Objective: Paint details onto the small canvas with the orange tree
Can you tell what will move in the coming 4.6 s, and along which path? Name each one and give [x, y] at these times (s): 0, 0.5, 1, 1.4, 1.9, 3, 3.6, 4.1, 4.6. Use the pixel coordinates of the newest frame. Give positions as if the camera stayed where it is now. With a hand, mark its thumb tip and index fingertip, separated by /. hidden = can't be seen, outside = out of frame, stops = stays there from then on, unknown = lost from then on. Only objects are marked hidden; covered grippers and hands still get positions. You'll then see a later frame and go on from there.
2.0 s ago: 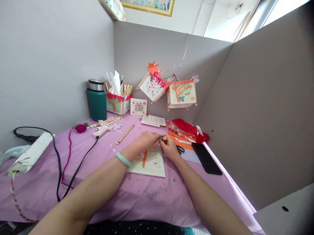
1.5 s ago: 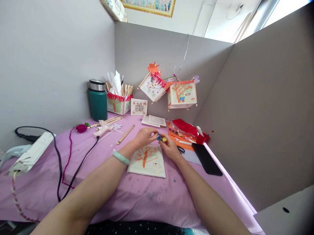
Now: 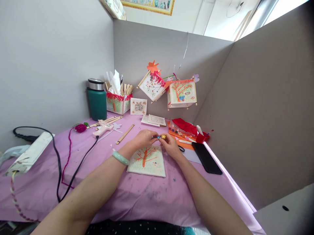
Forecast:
strip of small paint pots: [161, 137] [161, 140] [161, 140] [159, 137] [178, 135] hidden [176, 133] stops
crumpled white tissue scrap: hidden hidden hidden hidden hidden [151, 136] [154, 138] [84, 151] [52, 188]
cotton swab: hidden hidden hidden hidden hidden [169, 132] [161, 136] [161, 137] [158, 138]
left hand: [158, 139]/[159, 137] [157, 140]/[158, 139] [156, 140]/[157, 140] [158, 139]/[159, 136] [153, 132]/[152, 134] [153, 125]/[157, 131] [157, 141]/[158, 139] [82, 148]/[85, 148] [105, 140]/[105, 139]
right hand: [159, 139]/[159, 137] [159, 141]/[158, 140] [158, 141]/[159, 142] [161, 138]/[159, 136] [181, 137]/[180, 135] [170, 133]/[170, 134] [162, 136]/[161, 138] [161, 138]/[161, 139] [159, 139]/[159, 140]

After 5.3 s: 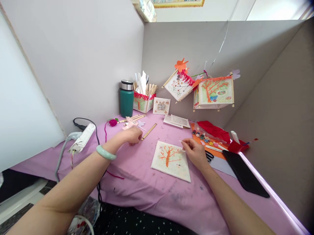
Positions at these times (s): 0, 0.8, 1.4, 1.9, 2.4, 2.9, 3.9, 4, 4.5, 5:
small canvas with orange tree: [171, 160] [171, 160] [171, 160] [173, 165] [181, 134] [186, 131] [163, 138] [168, 136] [173, 137] [169, 140]
narrow wooden stick frame: [149, 131] [149, 131] [149, 131] [149, 131] [149, 131] [154, 128] [151, 113] [154, 113] [156, 129] [157, 134]
left hand: [137, 143]/[140, 143] [105, 117]/[94, 116] [163, 144]/[161, 142] [162, 146]/[162, 146] [162, 123]/[159, 124] [148, 136]/[148, 133] [148, 123]/[147, 122] [148, 124]/[149, 123] [152, 133]/[152, 130] [152, 138]/[153, 135]
right hand: [183, 143]/[182, 144] [186, 141]/[185, 142] [193, 142]/[192, 139] [181, 149]/[180, 149] [188, 140]/[185, 144] [189, 143]/[190, 143] [173, 152]/[170, 151] [176, 148]/[173, 149] [181, 145]/[184, 145] [182, 147]/[183, 146]

